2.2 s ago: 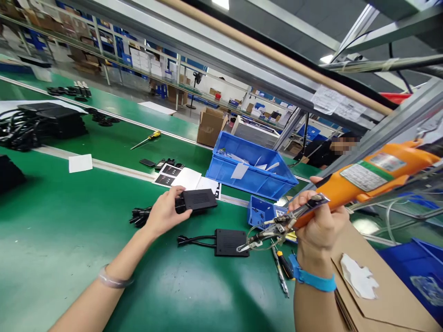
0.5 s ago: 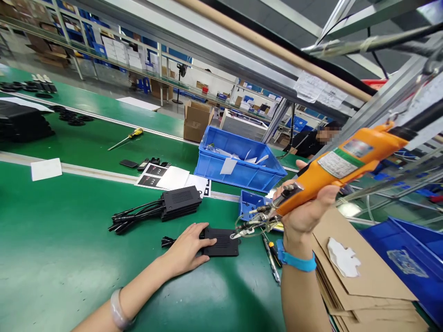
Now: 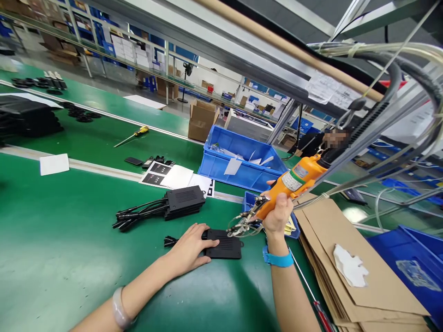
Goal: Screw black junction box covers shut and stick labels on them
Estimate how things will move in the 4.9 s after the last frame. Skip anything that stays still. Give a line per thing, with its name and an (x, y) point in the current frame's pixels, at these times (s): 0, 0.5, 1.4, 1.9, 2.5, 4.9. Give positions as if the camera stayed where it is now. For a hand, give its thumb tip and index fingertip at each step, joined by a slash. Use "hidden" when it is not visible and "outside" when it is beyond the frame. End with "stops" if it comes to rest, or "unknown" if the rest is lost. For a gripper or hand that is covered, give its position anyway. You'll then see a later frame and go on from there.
orange electric screwdriver: (287, 187) (287, 192) (263, 181) (263, 181) (257, 186) hidden
left hand: (205, 261)/(218, 243) (206, 261)/(218, 243) (214, 261)/(225, 242) (214, 261)/(225, 242) (214, 261)/(225, 243) (46, 171)/(26, 152)
right hand: (282, 192)/(269, 186) (276, 199)/(268, 193) (258, 187)/(247, 180) (259, 187)/(248, 183) (235, 191)/(240, 190) unknown

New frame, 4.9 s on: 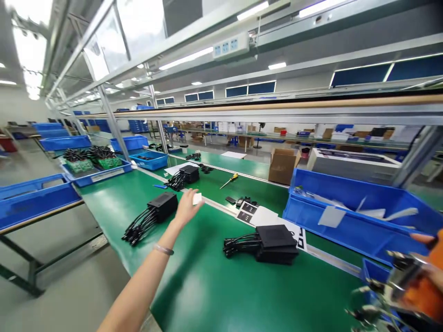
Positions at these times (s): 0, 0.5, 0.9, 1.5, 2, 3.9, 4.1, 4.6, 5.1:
black junction box with cables: (163, 201) (165, 202) (176, 230) (323, 315) (352, 324) stops
left hand: (204, 202)/(199, 192) (163, 200)/(158, 211) (174, 233)/(174, 238) (320, 313)/(302, 306) outside/(344, 319) outside/(346, 320) outside/(347, 320) outside/(346, 319) outside/(348, 319)

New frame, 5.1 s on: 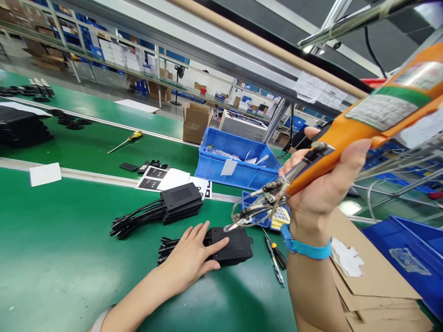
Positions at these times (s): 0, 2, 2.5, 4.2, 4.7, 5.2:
orange electric screwdriver: (353, 129) hidden (305, 182) hidden (335, 202) (318, 164)

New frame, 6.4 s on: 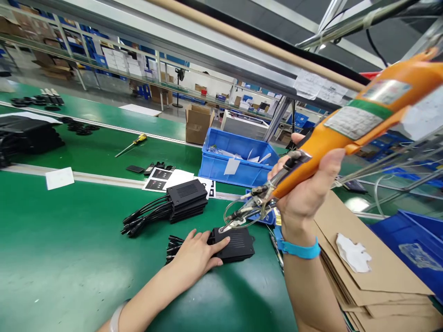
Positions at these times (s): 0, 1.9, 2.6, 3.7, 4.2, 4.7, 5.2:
orange electric screwdriver: (339, 134) (289, 174) (303, 187) (306, 179) (316, 188) (346, 165) (381, 151)
right hand: (342, 151)/(294, 141) (253, 190)/(258, 177) (267, 198)/(271, 192) (310, 182)/(280, 181) (310, 197)/(287, 192) (351, 171)/(308, 171) (388, 158)/(327, 165)

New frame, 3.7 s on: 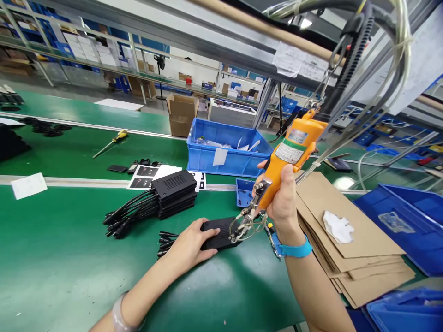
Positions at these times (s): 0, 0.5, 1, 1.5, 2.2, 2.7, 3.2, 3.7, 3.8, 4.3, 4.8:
orange electric screwdriver: (285, 161) (296, 169) (321, 141) (355, 124) (304, 155) (291, 166) (295, 178) (299, 136) (287, 143) (274, 155) (296, 148)
left hand: (212, 250)/(218, 232) (211, 249)/(219, 231) (216, 251)/(219, 231) (245, 244)/(241, 248) (221, 242)/(222, 220) (209, 249)/(216, 233) (210, 251)/(216, 233) (204, 252)/(217, 232) (204, 252)/(217, 231) (201, 255)/(215, 230) (204, 254)/(218, 228)
right hand: (289, 163)/(262, 166) (289, 178)/(269, 176) (326, 147)/(286, 152) (361, 130)/(305, 145) (307, 159)/(275, 158) (286, 176)/(267, 176) (293, 184)/(270, 179) (305, 144)/(271, 143) (291, 149)/(263, 148) (276, 161)/(254, 164) (295, 155)/(269, 151)

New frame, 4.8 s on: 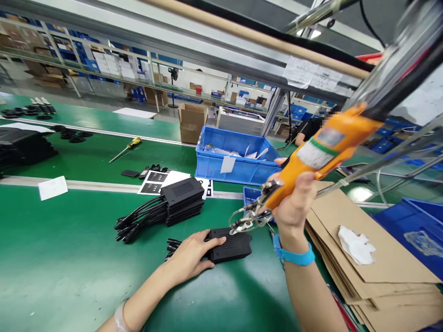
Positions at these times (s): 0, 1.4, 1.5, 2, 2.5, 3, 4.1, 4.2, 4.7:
orange electric screwdriver: (310, 161) (268, 166) (298, 147) (273, 173) (269, 187) (361, 165) (302, 184) (302, 185) (313, 189)
black junction box with cables: (230, 243) (230, 243) (230, 243) (230, 243) (230, 243) (208, 207) (190, 186) stops
left hand: (210, 265)/(225, 238) (221, 258)/(229, 237) (221, 258)/(229, 237) (222, 255)/(226, 235) (224, 255)/(225, 238) (196, 220)/(191, 202) (221, 257)/(228, 240) stops
right hand: (309, 169)/(280, 162) (270, 172)/(247, 170) (296, 163)/(264, 157) (275, 185)/(249, 177) (259, 201)/(244, 195) (391, 177)/(312, 166) (305, 194)/(276, 190) (305, 196)/(277, 191) (321, 196)/(288, 185)

